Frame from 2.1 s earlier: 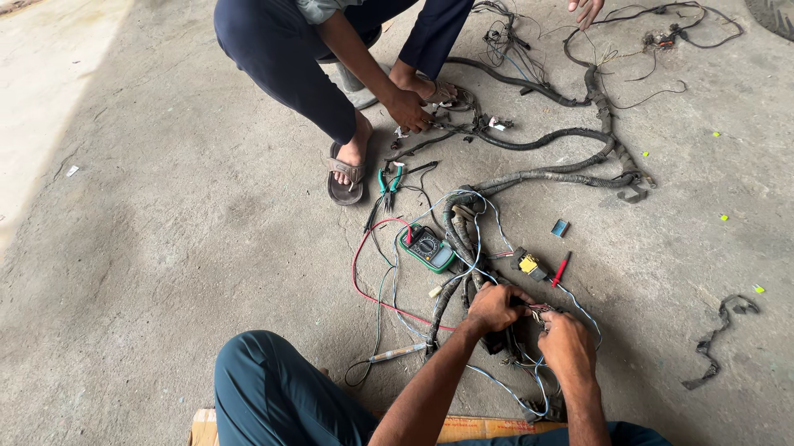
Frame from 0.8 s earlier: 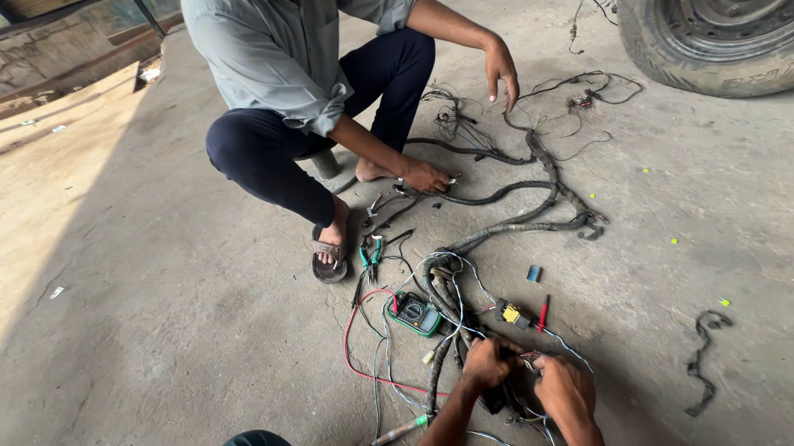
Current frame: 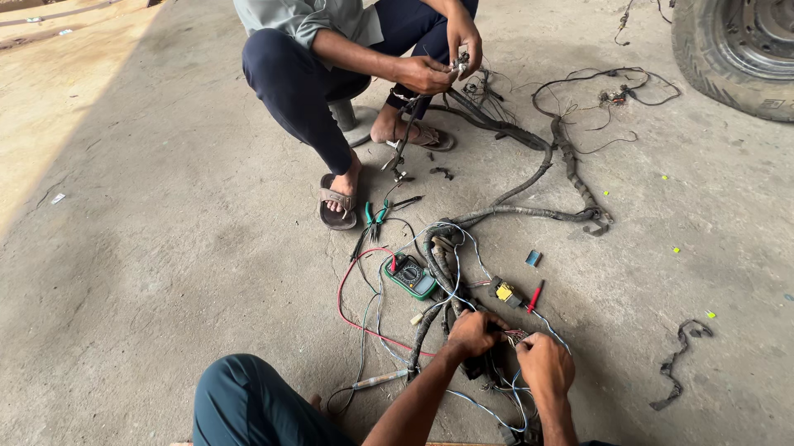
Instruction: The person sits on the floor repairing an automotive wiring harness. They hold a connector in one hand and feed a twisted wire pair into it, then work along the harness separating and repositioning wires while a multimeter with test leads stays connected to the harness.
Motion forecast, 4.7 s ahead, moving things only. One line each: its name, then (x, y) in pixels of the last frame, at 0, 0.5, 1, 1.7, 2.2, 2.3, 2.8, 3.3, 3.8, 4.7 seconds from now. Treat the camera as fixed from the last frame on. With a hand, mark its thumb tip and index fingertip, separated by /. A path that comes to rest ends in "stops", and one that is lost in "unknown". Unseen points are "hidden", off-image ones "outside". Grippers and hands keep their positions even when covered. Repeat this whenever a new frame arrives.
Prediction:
blue and white twisted wire pair: (515, 389) (528, 404) (515, 416) (522, 391) (531, 392) (528, 394) (532, 394) (530, 394) outside outside
left hand: (508, 340)/(509, 329) (506, 351)/(508, 319) (490, 366)/(491, 356) (428, 401)/(424, 393) (459, 411)/(450, 406) (463, 421)/(453, 415) (466, 422)/(456, 415) (455, 419)/(448, 411) (418, 386)/(416, 384) (459, 431)/(462, 419)
right hand: (519, 343)/(525, 343) (515, 347)/(519, 344) (494, 363)/(499, 355) (436, 395)/(438, 390) (471, 413)/(470, 405) (477, 420)/(477, 412) (485, 423)/(486, 418) (478, 423)/(479, 419) (510, 419)/(512, 417) (485, 428)/(483, 431)

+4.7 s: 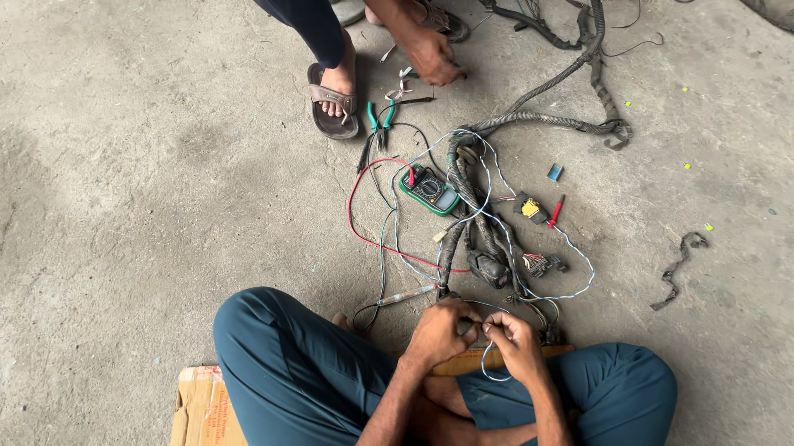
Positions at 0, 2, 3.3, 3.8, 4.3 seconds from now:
blue and white twisted wire pair: (485, 359) (529, 290) (517, 289) (533, 253) (569, 215)
left hand: (473, 333)/(474, 322) (467, 297)/(467, 297) (408, 290)/(412, 291) (121, 390)/(128, 383) (138, 352)/(144, 347)
right hand: (488, 328)/(485, 330) (455, 290)/(459, 289) (446, 303)/(451, 300) (579, 209)/(578, 209) (685, 109)/(675, 113)

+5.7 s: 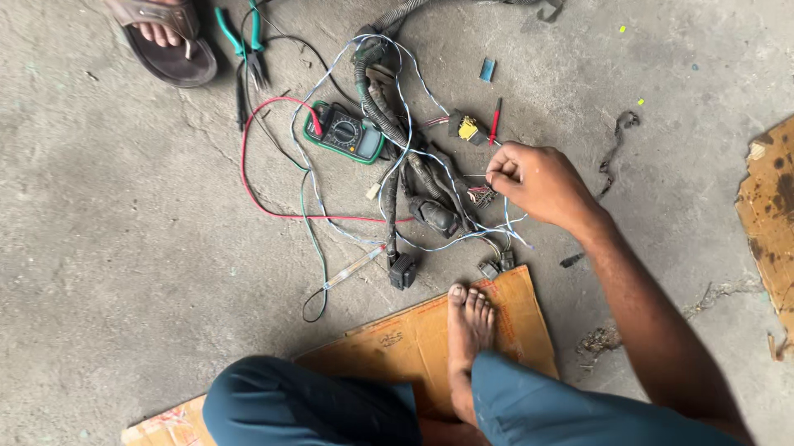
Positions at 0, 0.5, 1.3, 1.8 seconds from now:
blue and white twisted wire pair: (507, 221) (514, 232) (464, 237) (539, 259)
left hand: (254, 329)/(257, 324) (230, 344)/(232, 339) (250, 343)/(249, 332) (360, 270)/(354, 266)
right hand: (493, 181)/(495, 174) (514, 187)/(505, 182) (508, 213)/(502, 201) (557, 210)/(561, 205)

